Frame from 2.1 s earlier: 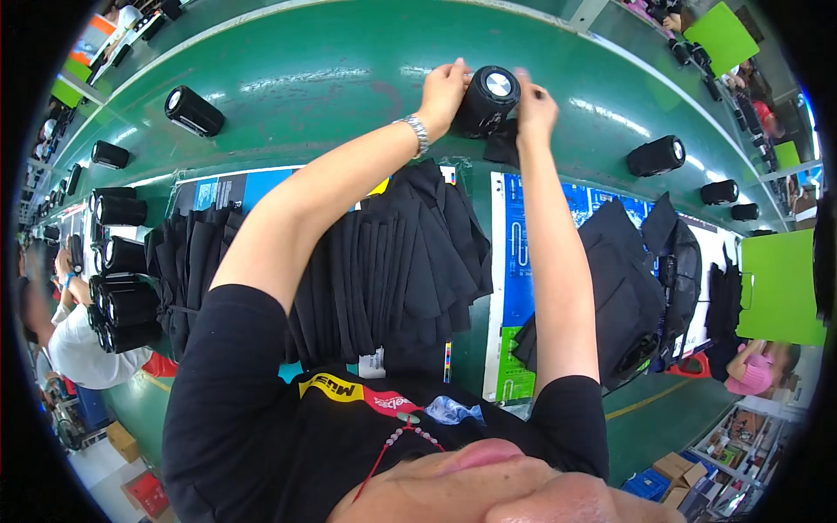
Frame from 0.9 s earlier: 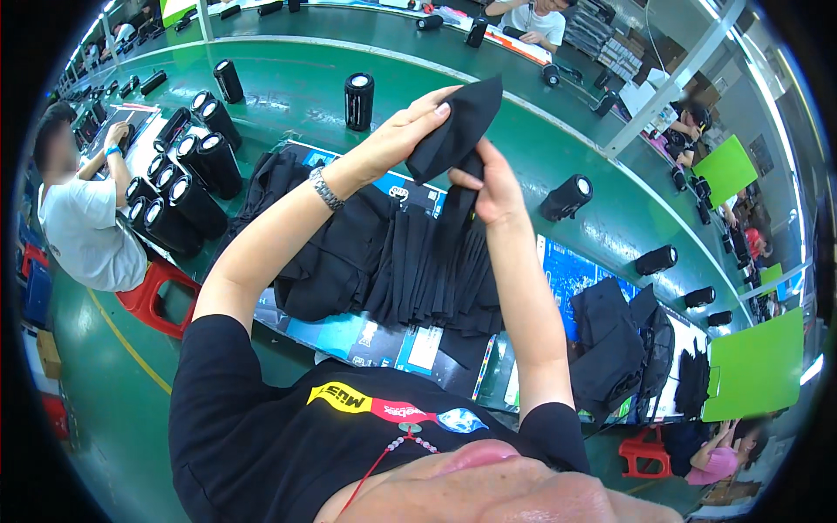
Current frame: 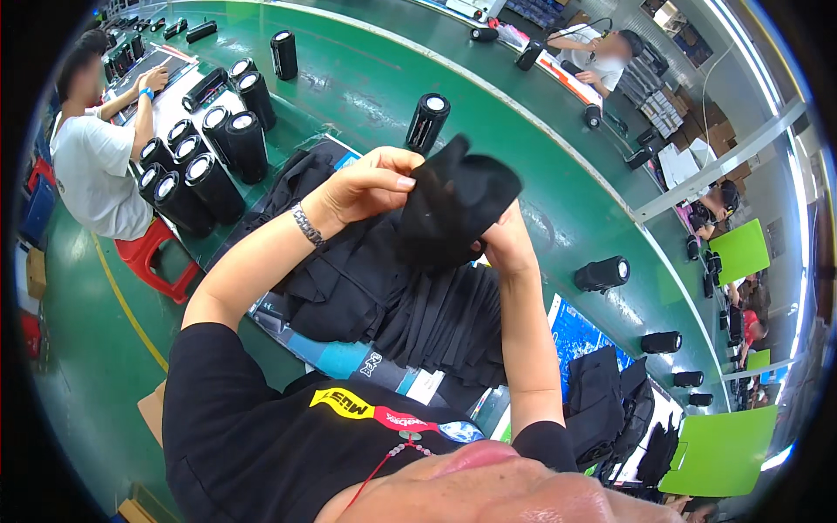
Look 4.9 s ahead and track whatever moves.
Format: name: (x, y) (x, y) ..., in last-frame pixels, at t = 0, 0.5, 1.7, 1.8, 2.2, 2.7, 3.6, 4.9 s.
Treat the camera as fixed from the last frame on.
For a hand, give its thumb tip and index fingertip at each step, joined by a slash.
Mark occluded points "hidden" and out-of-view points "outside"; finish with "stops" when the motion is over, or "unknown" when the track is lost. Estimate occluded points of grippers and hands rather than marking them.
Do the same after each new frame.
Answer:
black cylindrical speaker: (426, 124) hidden (456, 158) (465, 161) (465, 160) (491, 133) (505, 181) (522, 192)
black fabric sleeve: (458, 199) (440, 133) (468, 148) (473, 152) (464, 165) (489, 144) (511, 175) (536, 181)
black fabric sleeve: (470, 205) (457, 199) (470, 222) (475, 226) (472, 227) (490, 216) hidden (560, 251)
left hand: (402, 177)/(435, 175) (427, 109)/(434, 111) (469, 138)/(472, 143) (470, 139)/(471, 146) (458, 115)/(462, 127) (480, 91)/(516, 110) (524, 151)/(521, 154) (539, 129)/(541, 141)
right hand: (461, 207)/(455, 192) (470, 128)/(474, 133) (488, 155)/(484, 161) (487, 160)/(486, 165) (478, 173)/(478, 179) (498, 138)/(496, 152) (508, 175)/(536, 163) (573, 191)/(567, 192)

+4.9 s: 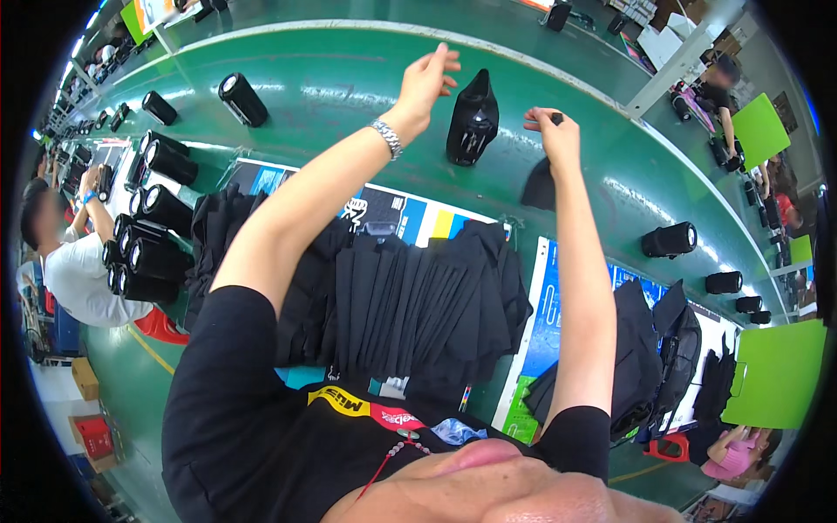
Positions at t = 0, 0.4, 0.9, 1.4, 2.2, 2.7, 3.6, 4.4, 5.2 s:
black cylindrical speaker: (471, 128) (486, 139) (495, 141) (520, 145) (538, 149) (581, 184) stops
black fabric sleeve: (475, 111) (486, 141) (495, 145) (516, 148) (535, 153) (578, 185) stops
black fabric sleeve: (540, 183) (542, 186) (544, 190) (511, 217) (504, 225) (500, 230) (450, 161) (362, 194) (349, 86)
left hand: (450, 51)/(465, 64) (473, 83)/(502, 108) (461, 79)/(467, 95) (429, 148)/(442, 161) (449, 186)/(462, 202) (452, 174)/(469, 176) (432, 159)/(426, 147) (337, 136)/(355, 127) (331, 77)/(335, 77)
right hand: (532, 106)/(528, 110) (524, 103)/(502, 112) (583, 120)/(567, 136) (526, 119)/(553, 130) (520, 141)/(555, 147) (587, 142)/(539, 145) (467, 161)/(456, 157) (380, 188)/(362, 167) (378, 72)/(381, 77)

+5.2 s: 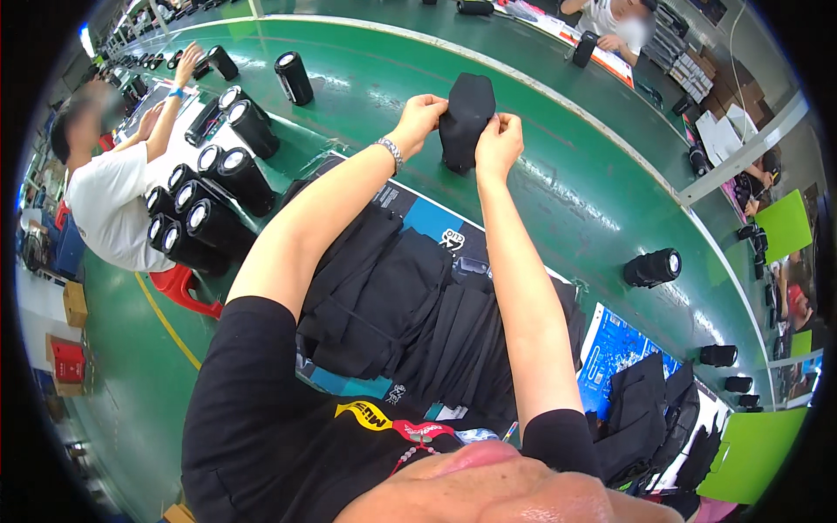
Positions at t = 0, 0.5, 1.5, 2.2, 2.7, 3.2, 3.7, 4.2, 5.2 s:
black cylindrical speaker: (459, 150) (459, 150) (524, 172) (611, 201) (596, 215) (598, 221) (592, 222) (591, 227) (648, 279)
black fabric sleeve: (466, 118) (494, 143) (506, 176) (592, 166) (574, 192) (591, 192) (589, 204) (584, 228) (645, 280)
left hand: (449, 103)/(450, 104) (473, 124)/(473, 137) (492, 139)/(489, 147) (533, 148)/(529, 151) (580, 173)/(572, 169) (610, 193)/(605, 179) (589, 155)/(601, 180) (587, 182)/(589, 204) (563, 279)/(568, 282)
right hand: (499, 116)/(499, 121) (514, 149)/(508, 154) (525, 188)/(526, 189) (575, 175)/(584, 167) (559, 202)/(583, 193) (579, 210)/(589, 195) (627, 181)/(600, 177) (602, 211)/(596, 209) (641, 358)/(638, 344)

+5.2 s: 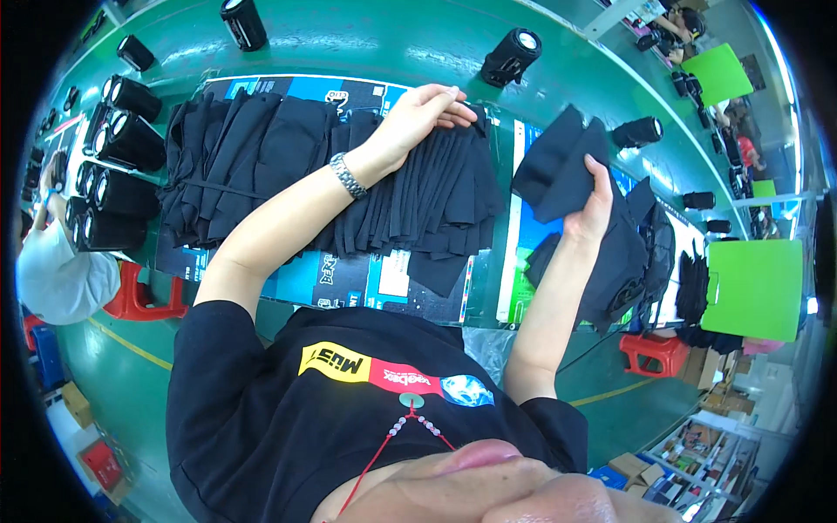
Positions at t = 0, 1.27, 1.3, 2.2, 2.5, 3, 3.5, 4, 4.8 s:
black cylindrical speaker: (243, 22) (243, 22) (243, 22) (243, 22) (243, 22) (295, 24) (330, 28) (339, 27) outside
black fabric sleeve: (560, 165) (489, 154) (507, 172) (190, 84) (240, 28) outside outside (320, 18) outside
black fabric sleeve: (565, 173) (470, 149) (474, 154) (385, 110) (374, 64) (346, 40) (386, 47) (374, 31) (414, 67)
left hand: (454, 88)/(465, 96) (452, 79)/(471, 84) (453, 70)/(475, 79) (290, 29)/(323, 26) (283, 23)/(296, 26) outside/(295, 0) outside/(324, 9) (342, 22)/(342, 22) outside
right hand: (582, 155)/(573, 144) (517, 106)/(513, 100) (533, 103)/(522, 97) (345, 55)/(338, 55) (345, 12)/(341, 14) outside (353, 11)/(355, 15) (364, 33)/(371, 38) outside/(408, 1)

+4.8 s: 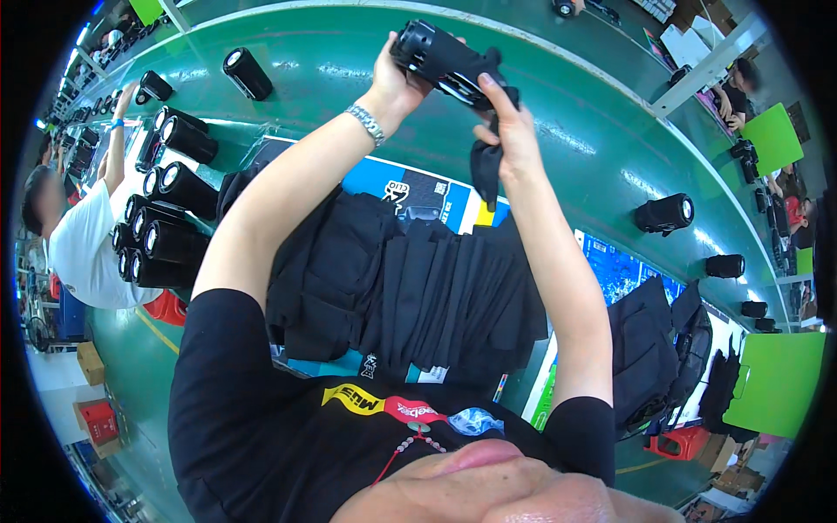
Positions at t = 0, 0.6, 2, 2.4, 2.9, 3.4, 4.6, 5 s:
black cylindrical speaker: (447, 63) (524, 125) (560, 138) (556, 138) (585, 170) stops
black fabric sleeve: (473, 71) (534, 113) (566, 123) (554, 142) (583, 172) stops
black fabric sleeve: (485, 170) hidden (540, 167) (534, 182) (595, 185) (522, 213) (336, 101) (344, 68)
left hand: (393, 36)/(432, 36) (510, 86)/(501, 81) (524, 75)/(539, 89) (530, 99)/(536, 119) (531, 77)/(527, 88) (528, 209)/(519, 180) (298, 82)/(314, 80) (316, 53)/(321, 51)
right hand: (487, 78)/(483, 85) (490, 122)/(525, 98) (560, 82)/(546, 89) (559, 125)/(548, 118) (648, 149)/(615, 143) (594, 152)/(538, 143) (367, 66)/(358, 68) (365, 45)/(371, 47)

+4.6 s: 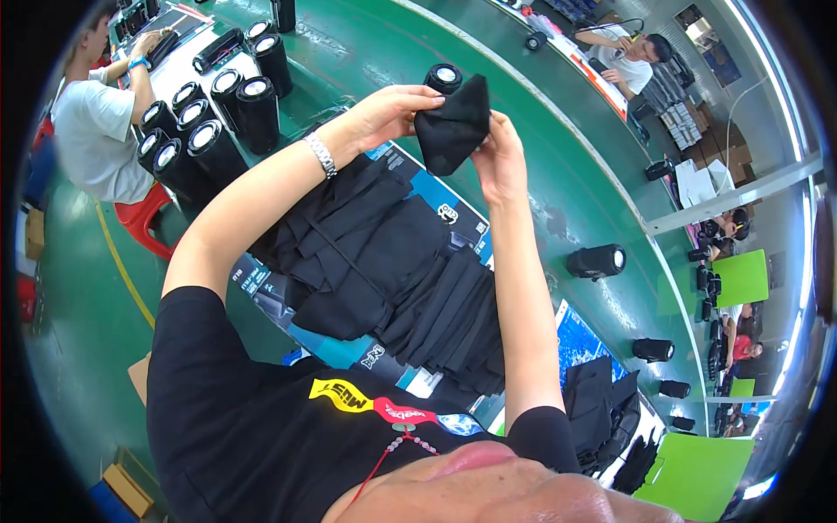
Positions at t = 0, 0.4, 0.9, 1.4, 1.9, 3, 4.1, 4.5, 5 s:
black cylindrical speaker: (442, 82) (442, 82) (442, 82) (483, 162) (493, 165) (589, 226) (601, 261) (591, 281) (588, 254)
black fabric sleeve: (452, 126) (445, 94) (481, 147) (485, 155) (482, 175) (559, 193) (575, 228) (554, 258) (560, 228)
left hand: (436, 92)/(445, 97) (430, 68)/(433, 68) (475, 115)/(470, 126) (497, 131)/(493, 143) (472, 148)/(474, 148) (579, 178)/(579, 170) (603, 218)/(596, 209) (584, 193)/(589, 222) (559, 160)/(578, 186)
right hand: (491, 114)/(480, 110) (473, 86)/(476, 91) (499, 141)/(493, 148) (496, 162)/(489, 168) (498, 183)/(496, 188) (532, 215)/(557, 199) (588, 237)/(574, 217) (618, 246)/(594, 225) (615, 231)/(594, 215)

